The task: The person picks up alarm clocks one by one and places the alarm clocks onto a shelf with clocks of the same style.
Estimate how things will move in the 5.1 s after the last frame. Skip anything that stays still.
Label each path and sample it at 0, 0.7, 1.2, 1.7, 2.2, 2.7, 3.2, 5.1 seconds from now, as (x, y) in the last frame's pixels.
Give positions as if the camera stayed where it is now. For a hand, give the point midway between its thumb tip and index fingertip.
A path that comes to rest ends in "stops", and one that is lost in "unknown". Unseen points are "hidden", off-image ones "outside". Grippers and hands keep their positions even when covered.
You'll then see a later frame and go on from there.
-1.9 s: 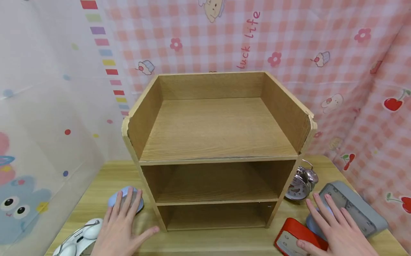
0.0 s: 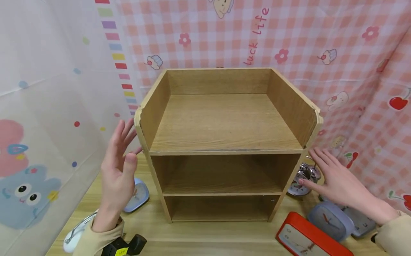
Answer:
silver twin-bell alarm clock: (303, 179) (303, 179) (303, 179) (303, 179) (304, 179) (315, 173) (332, 174) hidden
left hand: (133, 134) (138, 115) (144, 115) stops
right hand: (299, 163) (296, 162) (295, 165) (294, 172) (295, 171) (308, 165) (329, 167) unknown

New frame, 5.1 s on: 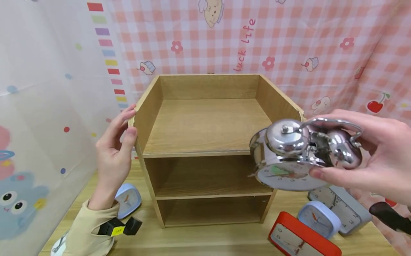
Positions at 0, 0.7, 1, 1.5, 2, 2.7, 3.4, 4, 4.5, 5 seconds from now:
silver twin-bell alarm clock: hidden (228, 116) (214, 111) (193, 108) (180, 108) (173, 108) stops

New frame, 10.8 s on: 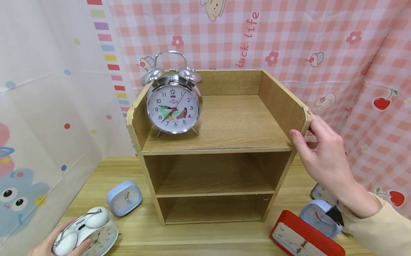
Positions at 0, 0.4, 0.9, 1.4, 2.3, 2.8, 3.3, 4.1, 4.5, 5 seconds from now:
white twin-bell alarm clock: (89, 234) (102, 229) (123, 224) (153, 218) (188, 204) (204, 189) (220, 159) (246, 116) (253, 112) (255, 109)
left hand: (89, 220) (100, 215) (124, 215) (153, 211) (188, 198) (203, 184) (215, 155) (239, 107) (249, 102) (253, 98)

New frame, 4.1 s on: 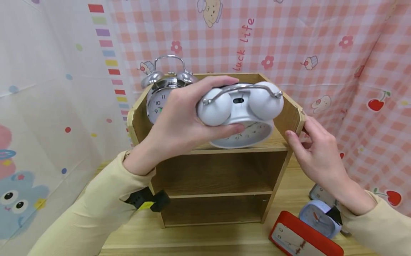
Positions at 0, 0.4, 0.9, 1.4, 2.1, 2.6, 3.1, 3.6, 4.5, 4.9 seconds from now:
white twin-bell alarm clock: (241, 116) (248, 112) (250, 109) (251, 109) (253, 106) (252, 105) (254, 105) stops
left hand: (235, 107) (244, 103) (249, 99) (250, 99) (249, 94) (248, 89) (250, 88) (252, 87) (251, 78) (248, 72)

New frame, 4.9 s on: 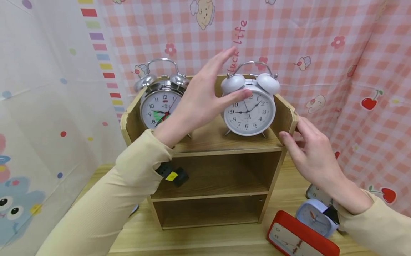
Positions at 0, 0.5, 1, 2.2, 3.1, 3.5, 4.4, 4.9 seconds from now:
left hand: (240, 73) (225, 81) (187, 101) (130, 118) (134, 117) stops
right hand: (275, 128) (282, 122) (292, 136) (299, 182) (295, 214) (296, 220) (294, 228) (292, 226)

